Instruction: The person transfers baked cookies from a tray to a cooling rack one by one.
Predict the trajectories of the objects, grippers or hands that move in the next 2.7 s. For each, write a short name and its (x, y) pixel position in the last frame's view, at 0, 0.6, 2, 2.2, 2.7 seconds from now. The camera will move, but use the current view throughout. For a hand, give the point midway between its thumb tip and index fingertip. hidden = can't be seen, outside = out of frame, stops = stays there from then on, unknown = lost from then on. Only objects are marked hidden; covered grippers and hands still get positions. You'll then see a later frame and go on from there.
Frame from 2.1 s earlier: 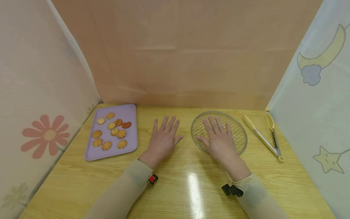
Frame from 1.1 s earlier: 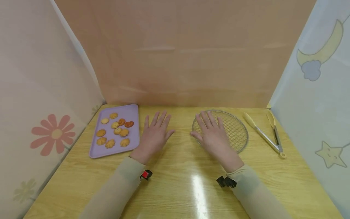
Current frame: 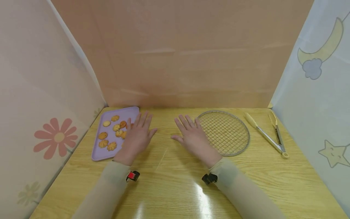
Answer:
left hand: (155, 122) (140, 121) (102, 126) (100, 127) (94, 128)
right hand: (175, 128) (163, 132) (175, 125) (184, 123) (209, 122)

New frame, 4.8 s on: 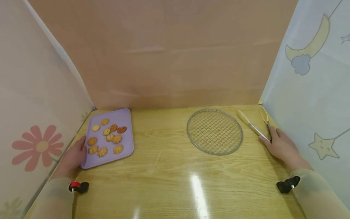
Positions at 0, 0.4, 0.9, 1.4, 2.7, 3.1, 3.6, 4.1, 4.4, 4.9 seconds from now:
purple tray: (108, 137) (112, 137) (123, 137) (129, 136) (142, 134) (142, 134) (144, 134) (151, 133) (155, 133) (160, 132)
yellow-tipped metal tongs: (261, 128) (260, 128) (260, 128) (260, 128) (261, 124) (256, 120) (243, 119) (227, 119) (219, 120) (205, 123)
golden flower-shaped cookie: (117, 139) (120, 139) (130, 140) (138, 139) (149, 139) (149, 139) (152, 138) (159, 138) (162, 137) (168, 137)
brown pretzel-shaped cookie: (121, 130) (125, 130) (136, 130) (143, 130) (155, 129) (155, 129) (157, 129) (164, 129) (167, 128) (173, 128)
left hand: (83, 140) (87, 140) (100, 138) (108, 137) (120, 134) (121, 135) (123, 136) (131, 134) (135, 133) (140, 132)
right hand: (272, 131) (270, 129) (270, 130) (271, 132) (272, 129) (266, 126) (253, 125) (236, 125) (227, 126) (214, 127)

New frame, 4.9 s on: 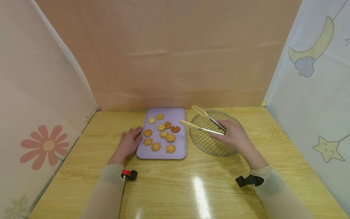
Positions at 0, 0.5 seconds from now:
yellow-tipped metal tongs: (207, 124) (201, 126)

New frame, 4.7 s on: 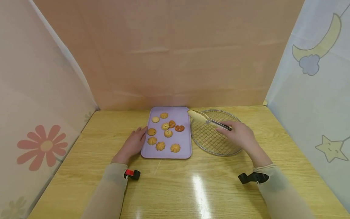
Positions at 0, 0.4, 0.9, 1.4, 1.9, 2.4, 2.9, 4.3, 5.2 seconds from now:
yellow-tipped metal tongs: (210, 121) (220, 117) (222, 119) (223, 120) (223, 121) (225, 122) (227, 120) (225, 116) (205, 121)
right hand: (221, 126) (230, 122) (233, 124) (235, 125) (235, 126) (236, 126) (239, 125) (234, 122) (215, 125)

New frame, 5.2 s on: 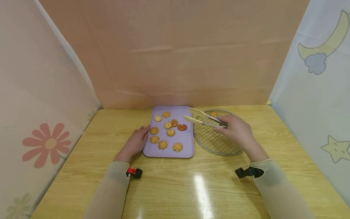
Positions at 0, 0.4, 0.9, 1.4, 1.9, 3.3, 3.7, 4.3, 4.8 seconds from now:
yellow-tipped metal tongs: (207, 120) (203, 125) (201, 127) (199, 129) (199, 130) (198, 130) (197, 129) (200, 125) (209, 120)
brown pretzel-shaped cookie: (182, 127) (182, 127) (182, 127) (182, 127) (182, 127) (180, 127) (180, 126) (183, 120) (191, 114)
right hand: (218, 124) (214, 128) (212, 131) (211, 132) (210, 133) (208, 134) (208, 133) (211, 129) (220, 125)

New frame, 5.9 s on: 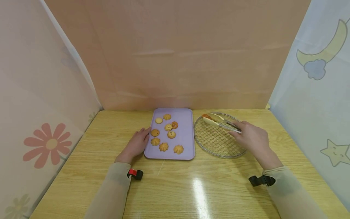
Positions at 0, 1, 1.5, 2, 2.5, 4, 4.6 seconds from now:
yellow-tipped metal tongs: (223, 123) (222, 126) (223, 126) (223, 126) (218, 122) (186, 125) (183, 126)
right hand: (235, 129) (234, 132) (234, 132) (235, 131) (229, 127) (198, 128) (195, 130)

